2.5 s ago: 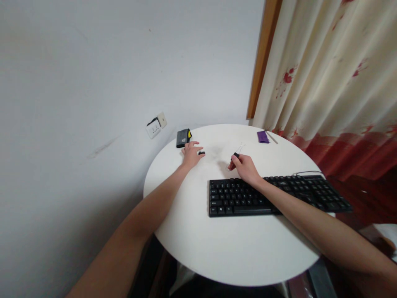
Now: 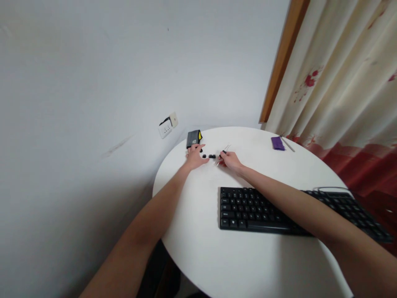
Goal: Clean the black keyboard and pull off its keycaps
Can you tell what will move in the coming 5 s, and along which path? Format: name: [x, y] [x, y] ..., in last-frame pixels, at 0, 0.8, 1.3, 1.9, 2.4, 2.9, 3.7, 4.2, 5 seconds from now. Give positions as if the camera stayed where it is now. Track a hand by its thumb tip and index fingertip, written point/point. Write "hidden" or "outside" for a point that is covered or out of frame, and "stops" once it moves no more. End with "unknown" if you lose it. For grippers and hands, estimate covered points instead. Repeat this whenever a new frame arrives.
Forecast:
wire keycap puller with black handle: [223, 153] [222, 153] [223, 153] [223, 154] [228, 147] [237, 149] [222, 150] stops
left hand: [208, 159]/[205, 146] [208, 160]/[204, 146] [210, 158]/[205, 146] [206, 157]/[205, 147] [199, 153]/[199, 147] [204, 159]/[202, 149] stops
right hand: [220, 152]/[219, 158] [219, 153]/[218, 160] [220, 153]/[218, 159] [221, 153]/[218, 159] [227, 145]/[224, 151] [235, 148]/[232, 156] [217, 158]/[218, 154] stops

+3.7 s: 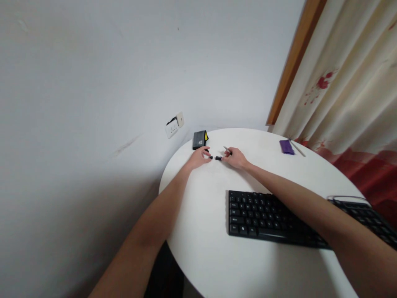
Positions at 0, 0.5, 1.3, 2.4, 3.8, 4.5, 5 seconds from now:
wire keycap puller with black handle: [229, 151] [227, 153] [227, 153] [229, 151] [238, 143] [273, 144] [269, 160]
left hand: [212, 160]/[210, 149] [212, 160]/[210, 148] [212, 160]/[210, 148] [211, 160]/[210, 148] [212, 160]/[210, 149] [232, 164]/[235, 160] [248, 197]/[249, 193]
right hand: [223, 159]/[225, 155] [222, 160]/[223, 155] [222, 160]/[223, 155] [223, 155]/[226, 153] [231, 143]/[234, 145] [271, 133]/[263, 137] [267, 152]/[264, 158]

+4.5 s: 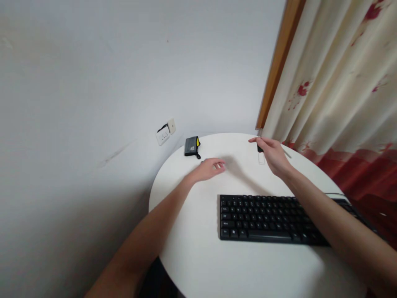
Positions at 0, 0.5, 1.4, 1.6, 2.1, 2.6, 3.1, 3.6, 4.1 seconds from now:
black keyboard: [296, 219] [298, 220] [280, 223] stops
wire keycap puller with black handle: [260, 148] [257, 163] [236, 182] [235, 185] [231, 189] [238, 178] [251, 166] stops
black keycap: hidden hidden hidden hidden [230, 202] [230, 194] [239, 176] [241, 176] [240, 172]
left hand: [224, 169]/[226, 165] [239, 200]/[241, 197] [220, 202]/[223, 200] [221, 204]/[223, 203] [221, 207]/[222, 203] [226, 201]/[226, 197] [241, 181]/[239, 177] [242, 180]/[245, 175] [242, 177]/[241, 172]
right hand: [257, 138]/[251, 142] [255, 156]/[253, 162] [234, 177]/[233, 182] [233, 182]/[232, 187] [228, 192]/[229, 198] [233, 176]/[234, 186] [246, 165]/[244, 172] stops

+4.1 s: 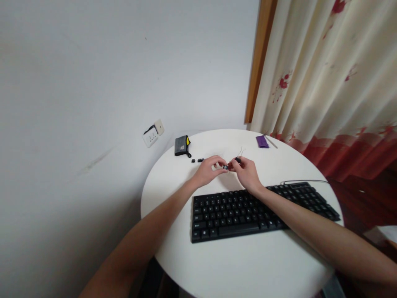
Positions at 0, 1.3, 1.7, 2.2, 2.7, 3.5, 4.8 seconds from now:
wire keycap puller with black handle: [237, 161] [221, 157] [213, 158] [212, 157] [212, 158] [212, 158] [226, 175]
black keycap: [226, 167] [215, 159] [209, 161] [208, 160] stops
left hand: [228, 171]/[228, 167] [180, 139]/[190, 146] [175, 141]/[185, 148] [176, 140]/[185, 148] [177, 140]/[186, 148] [178, 140]/[187, 148] [214, 174]/[214, 177]
right hand: [233, 161]/[231, 164] [215, 161]/[216, 161] [210, 162]/[210, 162] [208, 161]/[210, 162] [208, 162]/[210, 161] [208, 162]/[210, 161] [221, 176]/[222, 181]

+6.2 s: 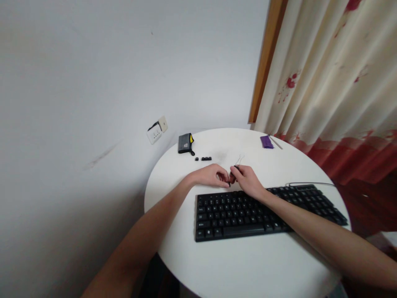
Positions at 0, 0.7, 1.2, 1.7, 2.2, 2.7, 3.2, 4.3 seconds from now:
wire keycap puller with black handle: [236, 169] [246, 161] [246, 162] [246, 161] [242, 168] [239, 161] [220, 155] [219, 155]
black keycap: [230, 184] [233, 169] [234, 171] [230, 165] [228, 167] [226, 161] [215, 159] [213, 158]
left hand: [230, 188]/[229, 186] [234, 173]/[235, 170] [234, 174]/[238, 171] [233, 169]/[234, 165] [230, 172]/[228, 166] [217, 151]/[218, 154] [183, 135]/[195, 144] [182, 134]/[194, 143]
right hand: [230, 167]/[231, 179] [239, 158]/[237, 165] [239, 159]/[237, 165] [241, 160]/[237, 163] [230, 170]/[228, 166] [227, 164]/[226, 163] [218, 160]/[217, 159] [216, 161]/[216, 160]

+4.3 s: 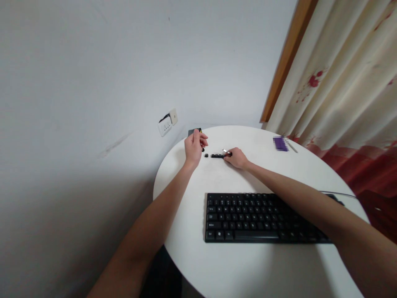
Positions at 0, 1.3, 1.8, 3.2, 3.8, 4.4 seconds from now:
wire keycap puller with black handle: [229, 153] [236, 146] [255, 172] [256, 172] [267, 167] [267, 167]
black keycap: hidden hidden hidden [252, 187] [252, 173] [252, 172]
left hand: [196, 128]/[207, 138] [200, 129]/[208, 140] [229, 148]/[229, 156] [250, 192]/[246, 190] [251, 176]/[253, 175] [250, 175]/[255, 171]
right hand: [226, 158]/[226, 158] [231, 150]/[230, 151] [250, 162]/[242, 168] [248, 170]/[249, 182] [256, 161]/[253, 171] [256, 162]/[251, 171]

